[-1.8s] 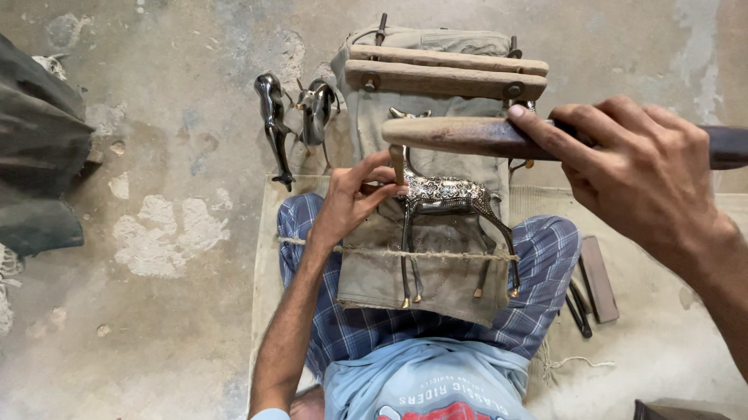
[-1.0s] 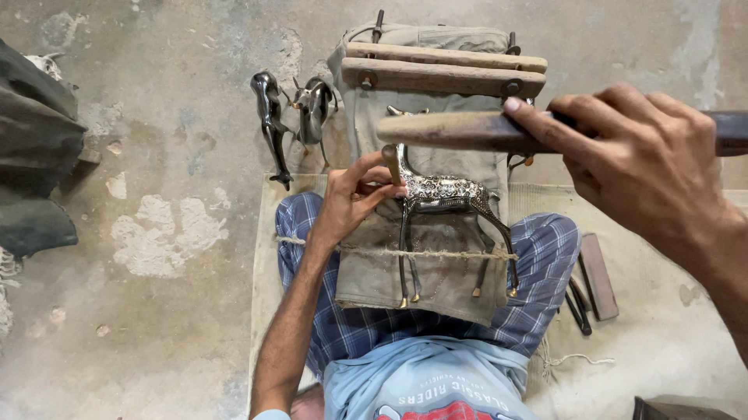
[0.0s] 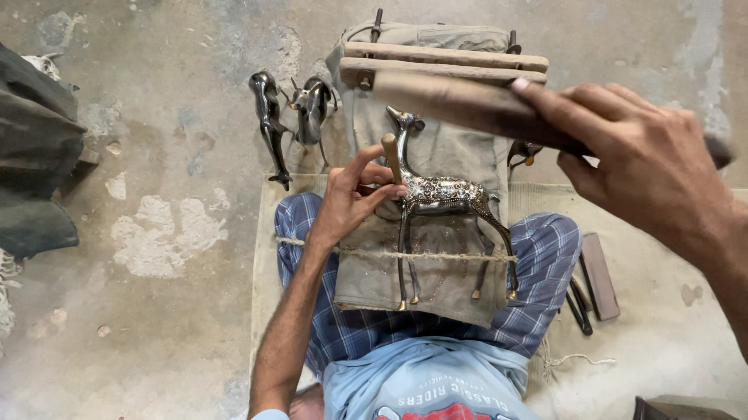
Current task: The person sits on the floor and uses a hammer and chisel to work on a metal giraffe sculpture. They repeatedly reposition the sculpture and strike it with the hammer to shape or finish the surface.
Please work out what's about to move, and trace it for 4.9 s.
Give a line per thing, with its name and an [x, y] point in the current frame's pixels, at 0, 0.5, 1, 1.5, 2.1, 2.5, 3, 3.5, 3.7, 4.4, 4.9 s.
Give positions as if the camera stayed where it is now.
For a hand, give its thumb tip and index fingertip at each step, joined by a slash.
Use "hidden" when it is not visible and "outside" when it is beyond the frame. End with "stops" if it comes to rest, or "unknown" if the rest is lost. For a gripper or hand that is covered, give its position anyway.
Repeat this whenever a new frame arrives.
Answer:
wooden stick hammer: [552, 119] [576, 123] [574, 118] [582, 151] [591, 155] [569, 141] [569, 145] [561, 138] [574, 159] [560, 139] [561, 141]
small chisel: [394, 161] [395, 157] [402, 157] [409, 162] [415, 165] stops
left hand: [400, 190]/[391, 147] [400, 188]/[392, 143] [404, 189]/[402, 144] [403, 194]/[407, 149] [405, 196]/[414, 150] stops
right hand: [564, 147]/[524, 94] [571, 143]/[531, 94] [568, 147]/[539, 89] [571, 172]/[547, 126] [570, 172]/[554, 130] [568, 176]/[561, 124] [568, 180]/[563, 125] [556, 176]/[556, 122] [557, 182]/[539, 137] [556, 186]/[547, 130] [554, 188]/[545, 129]

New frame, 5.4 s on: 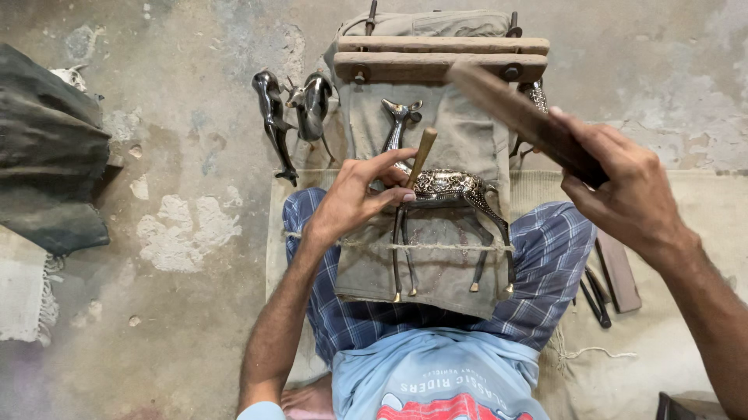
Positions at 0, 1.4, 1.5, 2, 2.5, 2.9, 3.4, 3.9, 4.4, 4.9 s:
wooden stick hammer: [547, 134] [569, 152] [557, 137] [569, 161] [556, 291] [549, 368] stops
small chisel: [420, 160] [418, 162] [415, 159] [409, 156] [326, 199] [388, 241] [408, 302] [426, 317] [415, 308] [404, 313]
engraved metal giraffe sculpture: [442, 188] [442, 188] [442, 188] [442, 188] [442, 188] [442, 188] [442, 188] [447, 168] [519, 179] [463, 180]
twine holding rope: [397, 246] [397, 246] [397, 246] [397, 246] [397, 246] [420, 250] [425, 336] [404, 329] [407, 331] [409, 337]
left hand: [411, 196]/[419, 149] [409, 200]/[412, 152] [410, 199]/[411, 151] [405, 195]/[403, 148] [340, 212]/[340, 206] [426, 271]/[403, 216] [427, 333]/[417, 307] [435, 345]/[436, 311] [422, 335]/[426, 297] [412, 342]/[413, 307]
right hand: [567, 177]/[558, 115] [569, 170]/[541, 124] [567, 171]/[550, 113] [568, 175]/[540, 125] [537, 292]/[555, 264] [536, 260]/[550, 193] [534, 276]/[538, 251] [416, 180]/[396, 173] [516, 221]/[506, 165] [521, 170]/[520, 166]

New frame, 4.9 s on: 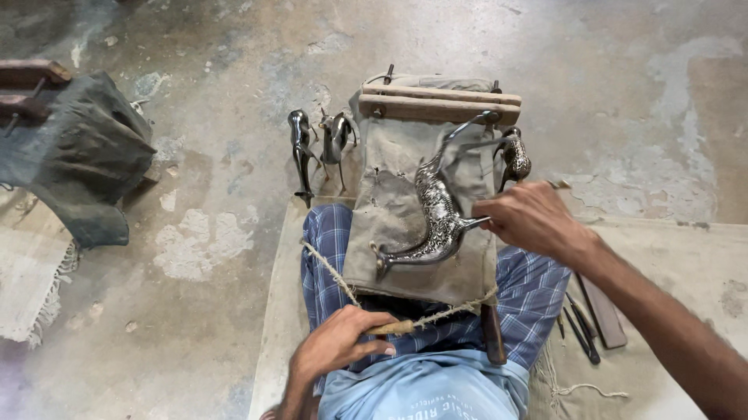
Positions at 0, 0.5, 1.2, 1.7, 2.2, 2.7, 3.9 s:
wooden stick hammer: [491, 324] [491, 324] [491, 324] [491, 324] [491, 324] [463, 326] [587, 182]
small chisel: [389, 329] [381, 244] [352, 260] [374, 257] [361, 238] [394, 196] [419, 203]
twine holding rope: [392, 327] [393, 256] [392, 270] [394, 279] [390, 270] stops
left hand: [394, 355]/[397, 326] [395, 253]/[391, 240] [374, 272]/[366, 265] [385, 264]/[383, 258] [379, 248]/[370, 232] [413, 211]/[385, 184] [432, 218]/[416, 190]
right hand: [486, 221]/[485, 219] [465, 244]/[447, 213] [480, 304]/[481, 300] [480, 243]/[483, 210] [496, 234]/[494, 206] [453, 313]/[470, 280] [534, 228]/[534, 180]

